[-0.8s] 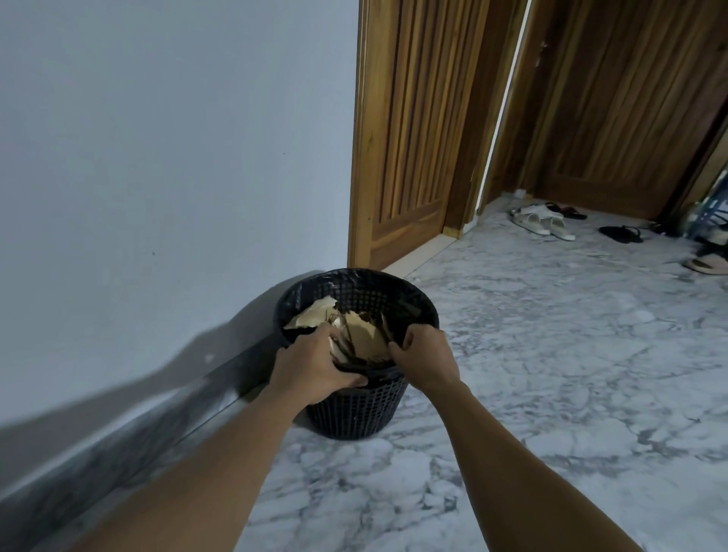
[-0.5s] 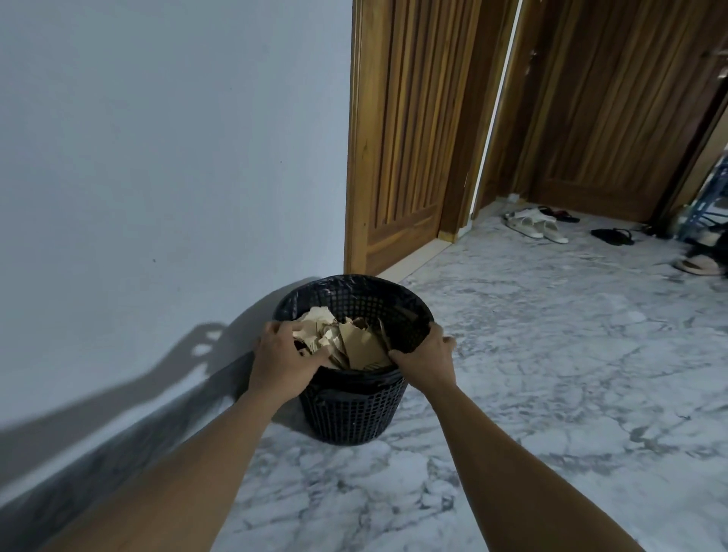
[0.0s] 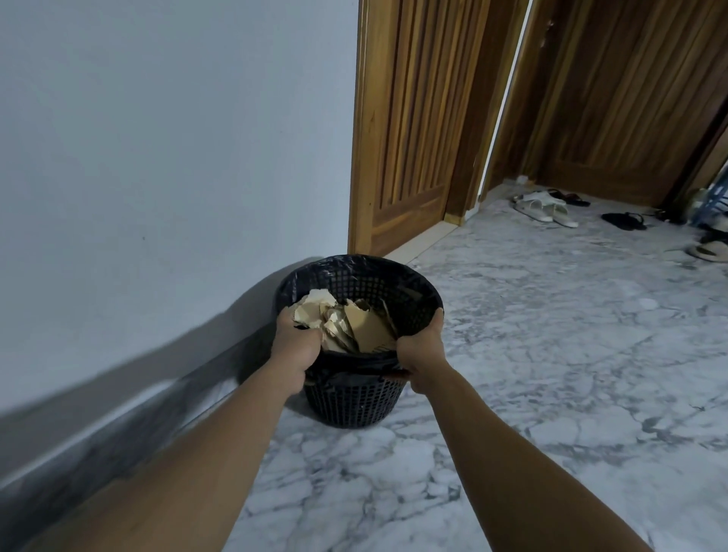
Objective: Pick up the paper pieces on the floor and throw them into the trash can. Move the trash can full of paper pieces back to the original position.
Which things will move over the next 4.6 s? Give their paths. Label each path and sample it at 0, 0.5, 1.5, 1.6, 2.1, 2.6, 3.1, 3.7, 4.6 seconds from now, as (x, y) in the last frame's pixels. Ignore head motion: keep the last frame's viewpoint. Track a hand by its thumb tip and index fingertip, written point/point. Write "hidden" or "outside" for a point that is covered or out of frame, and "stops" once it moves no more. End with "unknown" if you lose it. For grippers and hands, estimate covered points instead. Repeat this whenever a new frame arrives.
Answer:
black mesh trash can with paper pieces: (358, 335) (354, 320) (384, 460) (430, 428) hidden hidden outside outside outside
left hand: (320, 335)/(310, 308) (311, 313)/(314, 304) outside/(208, 455) outside/(161, 422) unknown
right hand: (402, 350)/(439, 304) (401, 336)/(423, 294) outside/(625, 482) outside unknown

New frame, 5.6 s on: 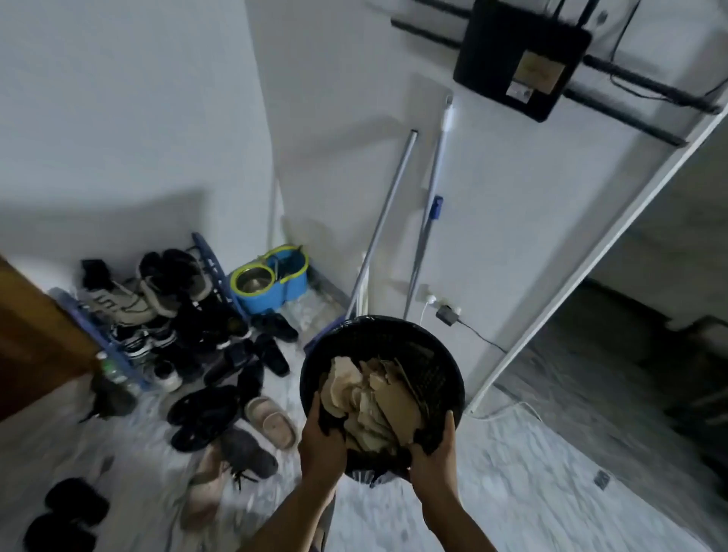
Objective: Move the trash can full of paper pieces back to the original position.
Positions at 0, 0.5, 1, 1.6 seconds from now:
black mesh trash can with paper pieces: (382, 396) (411, 398) (419, 432) (427, 430)
left hand: (332, 416)/(322, 386) (364, 406)/(370, 374) (382, 442)/(381, 406) (401, 464)/(385, 414)
right hand: (413, 441)/(448, 405) (413, 445)/(446, 437) (419, 470)/(445, 469) (407, 472)/(457, 475)

